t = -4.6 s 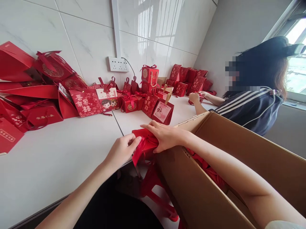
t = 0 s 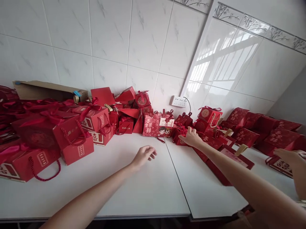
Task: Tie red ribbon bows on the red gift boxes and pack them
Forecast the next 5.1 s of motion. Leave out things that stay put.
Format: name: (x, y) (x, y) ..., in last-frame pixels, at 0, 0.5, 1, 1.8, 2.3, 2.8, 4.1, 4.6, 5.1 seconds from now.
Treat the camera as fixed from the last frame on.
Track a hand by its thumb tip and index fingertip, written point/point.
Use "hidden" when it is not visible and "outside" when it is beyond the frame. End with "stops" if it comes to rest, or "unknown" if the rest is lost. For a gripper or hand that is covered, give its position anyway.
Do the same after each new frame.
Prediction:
red gift box with gold round emblem and ribbon: (181, 135) (181, 137) (171, 141) (148, 150) (147, 147) (148, 147) (151, 148) (155, 143) (160, 154)
left hand: (156, 150)/(156, 155) (150, 151)/(151, 155) (142, 141)/(141, 139) (147, 148)/(142, 138) (141, 145)/(133, 146) (140, 142)/(136, 141) (112, 128)/(110, 131) (157, 107)/(162, 101) (159, 106)/(161, 97)

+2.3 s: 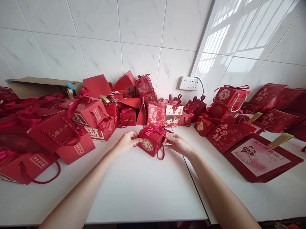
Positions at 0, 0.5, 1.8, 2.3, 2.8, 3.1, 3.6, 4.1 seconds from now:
red gift box with gold round emblem and ribbon: (152, 141) (152, 140) (156, 141) (157, 142) (164, 161) (167, 172) (157, 166) (158, 165)
left hand: (144, 139)/(136, 140) (142, 136)/(138, 134) (109, 122)/(107, 125) (157, 91)/(165, 81) (159, 88)/(163, 74) (165, 88)/(167, 69) (153, 126)/(156, 125) (155, 149)/(157, 151)
right hand: (165, 135)/(165, 141) (164, 137)/(164, 143) (192, 125)/(194, 131) (187, 83)/(164, 89) (205, 82)/(173, 87) (219, 77)/(182, 86) (163, 141)/(169, 144) (163, 151)/(163, 154)

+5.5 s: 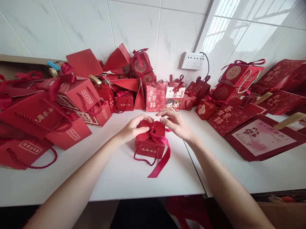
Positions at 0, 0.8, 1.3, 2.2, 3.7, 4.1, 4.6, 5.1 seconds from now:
left hand: (150, 128)/(153, 123) (153, 137)/(154, 127) (139, 128)/(146, 122) (147, 131)/(149, 117) (146, 121)/(140, 127) (145, 125)/(135, 132) (143, 124)/(134, 129) (144, 121)/(139, 128)
right hand: (158, 121)/(155, 119) (159, 128)/(171, 140) (160, 132)/(171, 143) (160, 130)/(172, 138) (165, 127)/(171, 134) (168, 126)/(172, 134) (170, 131)/(176, 136) (172, 137)/(173, 142)

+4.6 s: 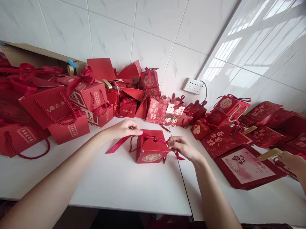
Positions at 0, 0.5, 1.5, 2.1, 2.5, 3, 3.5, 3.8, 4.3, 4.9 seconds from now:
red gift box with gold round emblem and ribbon: (152, 148) (150, 147) (151, 149) (152, 151) (152, 153) stops
left hand: (144, 132)/(134, 136) (145, 130)/(138, 135) (146, 137)/(150, 133) (152, 130)/(147, 134) (154, 131)/(152, 133) (156, 134)/(155, 136) (156, 134)/(154, 137) (157, 135)/(156, 138) (154, 131)/(153, 135) (152, 136)/(152, 137)
right hand: (167, 143)/(171, 150) (168, 150)/(168, 155) (161, 136)/(155, 139) (160, 136)/(157, 142) (159, 138)/(157, 145) (157, 139)/(154, 146) (157, 140)/(152, 144) (157, 140)/(152, 143) (157, 140)/(157, 137) (158, 137)/(157, 138)

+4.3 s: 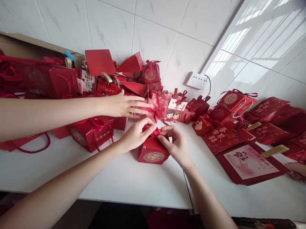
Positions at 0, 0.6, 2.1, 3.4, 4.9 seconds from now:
left hand: (156, 127)/(154, 131) (153, 131)/(153, 133) (157, 137)/(150, 137) (159, 128)/(152, 132) (150, 133)/(140, 141)
right hand: (159, 136)/(158, 133) (160, 132)/(159, 134) (161, 134)/(158, 135) (161, 137)/(159, 140) (164, 138)/(171, 146)

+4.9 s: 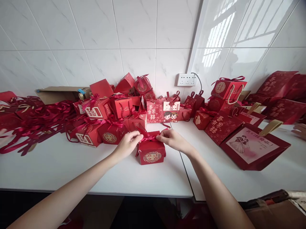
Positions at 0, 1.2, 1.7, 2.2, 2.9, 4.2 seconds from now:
red gift box with gold round emblem and ribbon: (152, 151) (152, 152) (152, 153) (152, 154) (154, 164) (166, 103)
left hand: (143, 135)/(137, 143) (140, 139)/(133, 147) (143, 131)/(145, 135) (150, 132)/(150, 134) (155, 138)/(149, 142) (148, 136)/(149, 139)
right hand: (154, 137)/(163, 142) (165, 142)/(172, 144) (164, 133)/(167, 139) (163, 128)/(166, 133) (156, 130)/(159, 137) (165, 101)/(174, 92)

